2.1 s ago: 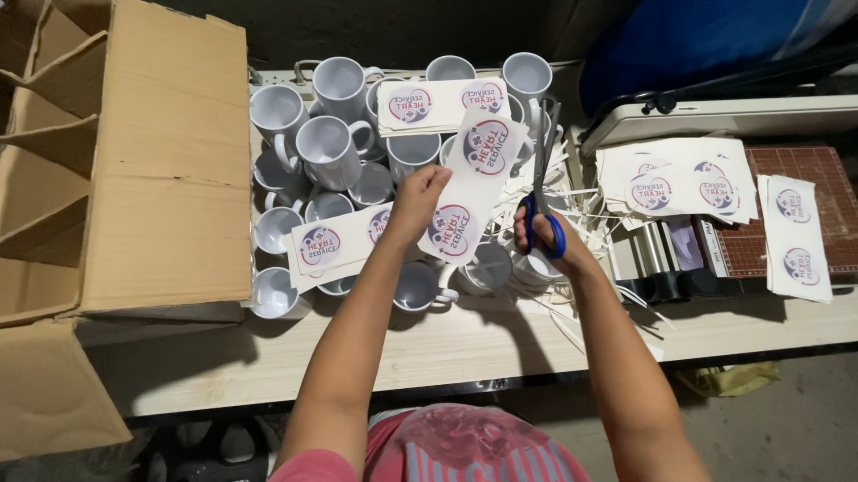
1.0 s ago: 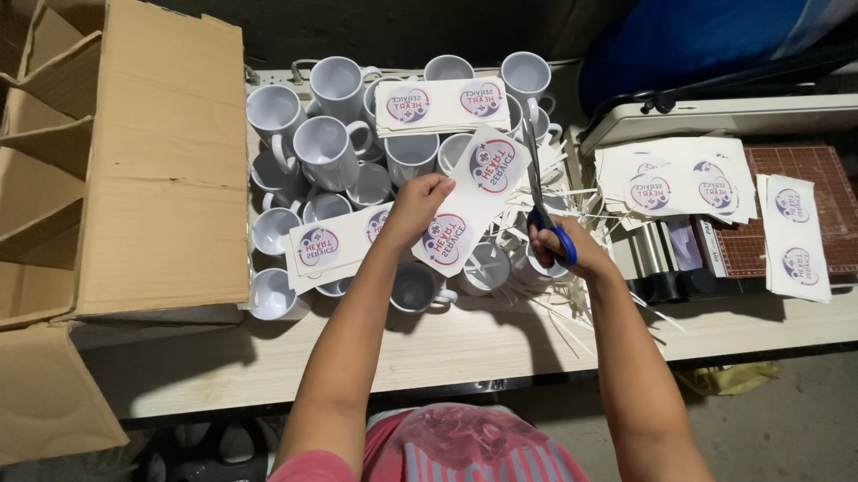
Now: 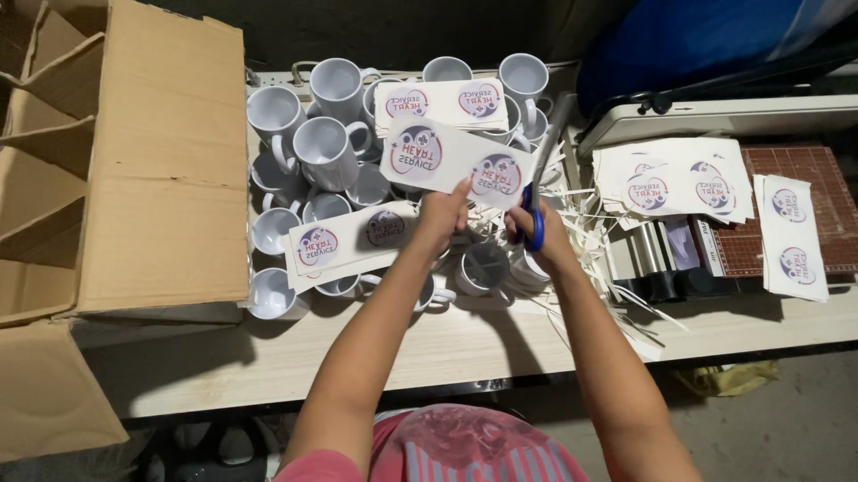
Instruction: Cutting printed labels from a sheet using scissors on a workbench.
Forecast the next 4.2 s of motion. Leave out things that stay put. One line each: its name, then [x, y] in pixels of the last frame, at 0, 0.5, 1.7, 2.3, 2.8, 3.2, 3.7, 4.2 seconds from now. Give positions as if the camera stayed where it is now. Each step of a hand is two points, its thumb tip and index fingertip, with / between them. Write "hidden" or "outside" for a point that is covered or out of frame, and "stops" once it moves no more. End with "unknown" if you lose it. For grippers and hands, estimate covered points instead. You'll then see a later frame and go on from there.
blue-handled scissors: [535, 191] [532, 206] [527, 214] [557, 182] [549, 132] [553, 90] [514, 66] [490, 75]
paper strip with two printed logos: [456, 163] [448, 157] [447, 157] [474, 198] [465, 186] [455, 92] [446, 94] [433, 96]
left hand: [469, 182]/[471, 199] [459, 175]/[464, 189] [456, 176]/[460, 190] [459, 213]/[452, 210] [443, 201]/[442, 193] [395, 96]/[388, 94] [406, 99]/[389, 80] [425, 110]/[412, 89]
right hand: [515, 207]/[513, 206] [537, 235]/[519, 234] [528, 241]/[520, 243] [526, 208]/[525, 200] [520, 156]/[532, 149] [520, 102]/[534, 99] [513, 104]/[522, 89] [493, 106]/[499, 88]

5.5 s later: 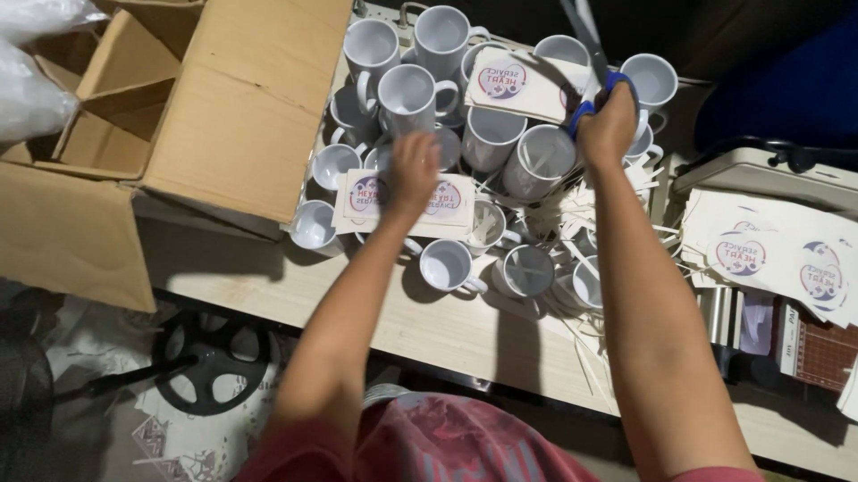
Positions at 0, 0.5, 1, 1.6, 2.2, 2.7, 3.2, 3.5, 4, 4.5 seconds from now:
blue-handled scissors: [601, 74] [449, 137] [437, 171] [440, 172] [449, 171] [582, 174] [603, 215] [603, 227] [602, 229] [594, 248]
paper strip with two printed logos: [405, 204] [405, 204] [402, 197] [407, 190] [411, 190] [473, 164] [507, 146] [516, 149] [515, 158] [513, 157]
left hand: [436, 149]/[435, 138] [368, 178]/[346, 167] [353, 181]/[350, 172] [371, 197]/[348, 177] [406, 197]/[412, 198] [455, 180]/[462, 174] [501, 160]/[502, 160] [508, 164]/[509, 163] [508, 171]/[509, 177] [509, 174]/[512, 181]
right hand: [593, 109]/[609, 90] [440, 164]/[458, 152] [446, 200]/[452, 178] [446, 200]/[454, 181] [451, 196]/[462, 175] [538, 187]/[552, 182] [590, 253]/[571, 231] [608, 271]/[576, 252] [606, 269]/[578, 257] [580, 282]/[567, 271]

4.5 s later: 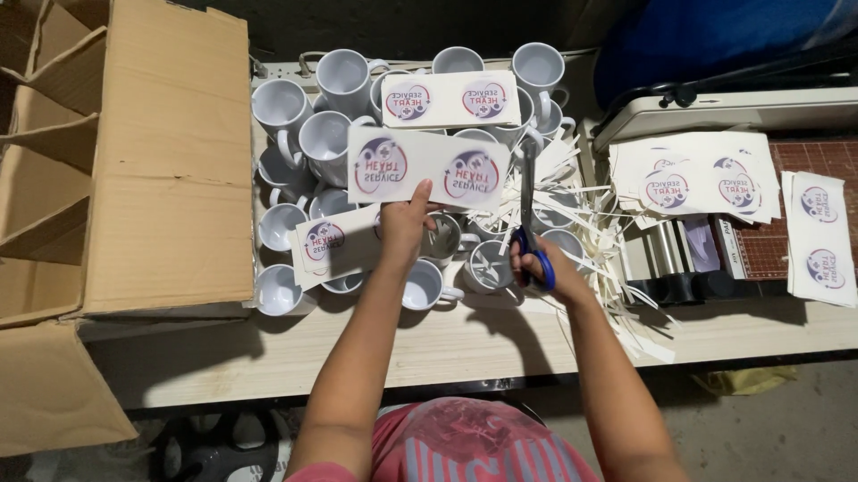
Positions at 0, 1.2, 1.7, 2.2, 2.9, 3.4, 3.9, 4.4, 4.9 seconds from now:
blue-handled scissors: [527, 225] [507, 202] [547, 189] [543, 176] [534, 209] [533, 212] [548, 190] [555, 180] [534, 216]
paper strip with two printed logos: [426, 169] [447, 182] [436, 174] [474, 213] [463, 211] [463, 212] [474, 251] [458, 189] [433, 171]
left hand: [428, 184]/[435, 189] [455, 197]/[492, 203] [433, 194]/[433, 195] [460, 216]/[462, 214] [451, 200]/[446, 216] [451, 201]/[445, 217] [471, 238]/[465, 247] [478, 215]/[484, 210] [452, 189]/[460, 193]
right hand: [524, 260]/[513, 254] [504, 228]/[478, 228] [536, 206]/[518, 206] [508, 206]/[516, 195] [545, 243]/[519, 234] [545, 244]/[521, 240] [526, 221]/[531, 216] [515, 197]/[522, 194] [545, 253]/[519, 243]

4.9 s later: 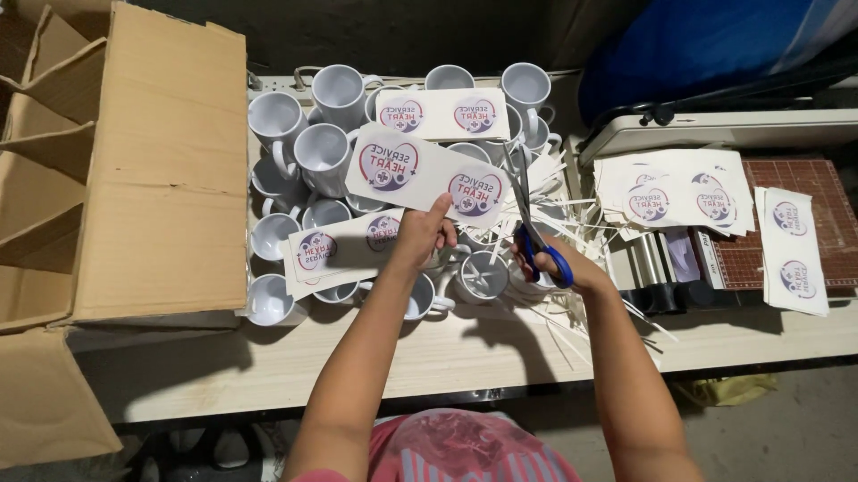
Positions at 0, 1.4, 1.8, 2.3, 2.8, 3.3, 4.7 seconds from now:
blue-handled scissors: [527, 224] [564, 162] [557, 85] [523, 50] [508, 52] [504, 50] [347, 195]
paper strip with two printed logos: [429, 178] [475, 172] [471, 106] [460, 86] [455, 86] [445, 77] [449, 92]
paper strip with two printed logos: [349, 244] [349, 244] [349, 244] [349, 244] [349, 244] [349, 244] [363, 224]
left hand: [447, 196]/[455, 201] [449, 188]/[455, 203] [406, 112]/[409, 113] [404, 90]/[399, 74] [402, 91]/[405, 84] [389, 97]/[388, 80] [309, 218]/[296, 214]
right hand: [538, 259]/[512, 250] [534, 184]/[536, 183] [529, 102]/[536, 92] [521, 78]/[528, 65] [508, 84]/[517, 67] [501, 73]/[512, 57] [367, 219]/[364, 199]

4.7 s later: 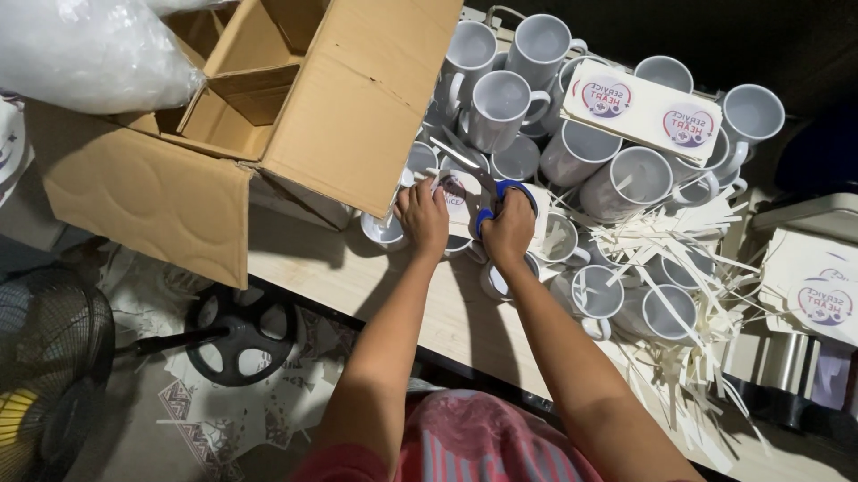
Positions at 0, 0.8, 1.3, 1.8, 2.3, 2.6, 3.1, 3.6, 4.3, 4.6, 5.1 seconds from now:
blue-handled scissors: [488, 183] [518, 195] [689, 237] [700, 273] [694, 287] [696, 289] [699, 290] [694, 271] [706, 283] [698, 284] [774, 270]
paper strip with two printed logos: [476, 208] [475, 202] [572, 191] [587, 195] [591, 194] [590, 197] [596, 215] [606, 222] [600, 231] [592, 238] [634, 219]
left hand: [441, 189]/[431, 179] [446, 192]/[445, 185] [539, 186]/[539, 175] [623, 219]/[622, 230] [629, 219]/[627, 229] [628, 221]/[624, 234] [618, 231]/[613, 236] [627, 218]/[624, 226] [627, 226]/[621, 237] [620, 231]/[614, 242] [602, 223]/[619, 228]
right hand: [495, 214]/[503, 195] [515, 215]/[526, 192] [639, 238]/[649, 236] [676, 279]/[670, 272] [695, 328]/[653, 301] [693, 326]/[656, 302] [677, 314]/[664, 312] [661, 281]/[659, 276] [696, 308]/[667, 296] [674, 302]/[667, 310] [716, 259]/[715, 250]

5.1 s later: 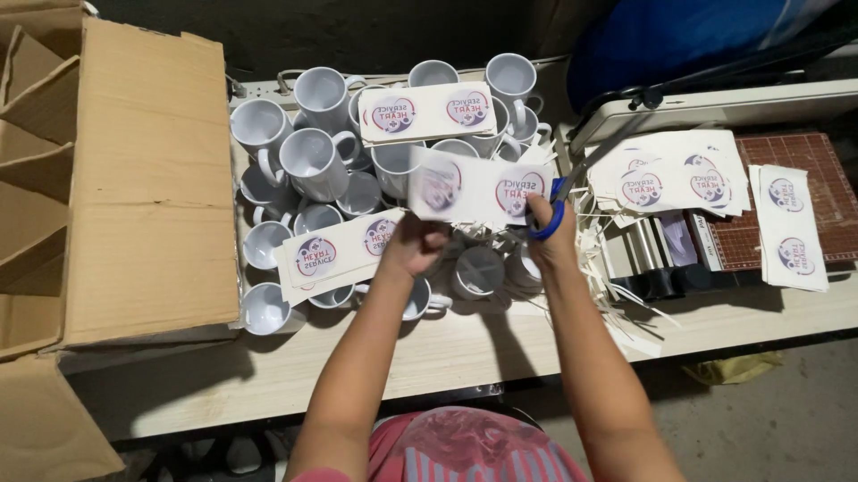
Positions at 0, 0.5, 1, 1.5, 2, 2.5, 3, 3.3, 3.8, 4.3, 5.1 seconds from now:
blue-handled scissors: [566, 185] [525, 227] [524, 230] [523, 230] [522, 232] [534, 203] [522, 225] [524, 223] [522, 224] [535, 218] [505, 51]
paper strip with two printed logos: [480, 190] [438, 174] [440, 172] [441, 174] [442, 176] [480, 220] [455, 221] [459, 223] [459, 226] [459, 246] [431, 95]
left hand: [437, 213]/[454, 209] [448, 192]/[455, 204] [449, 189]/[455, 209] [450, 192]/[451, 220] [450, 192]/[453, 217] [472, 243]/[474, 241] [447, 197]/[456, 206] [453, 198]/[459, 211] [455, 200]/[463, 211] [459, 220]/[462, 230] [376, 86]/[371, 82]
right hand: [525, 198]/[524, 190] [525, 250]/[510, 242] [533, 265]/[510, 257] [532, 265]/[510, 256] [525, 266]/[512, 260] [502, 227]/[507, 222] [516, 250]/[505, 245] [530, 256]/[512, 251] [526, 257]/[510, 252] [522, 243]/[515, 241] [484, 73]/[499, 64]

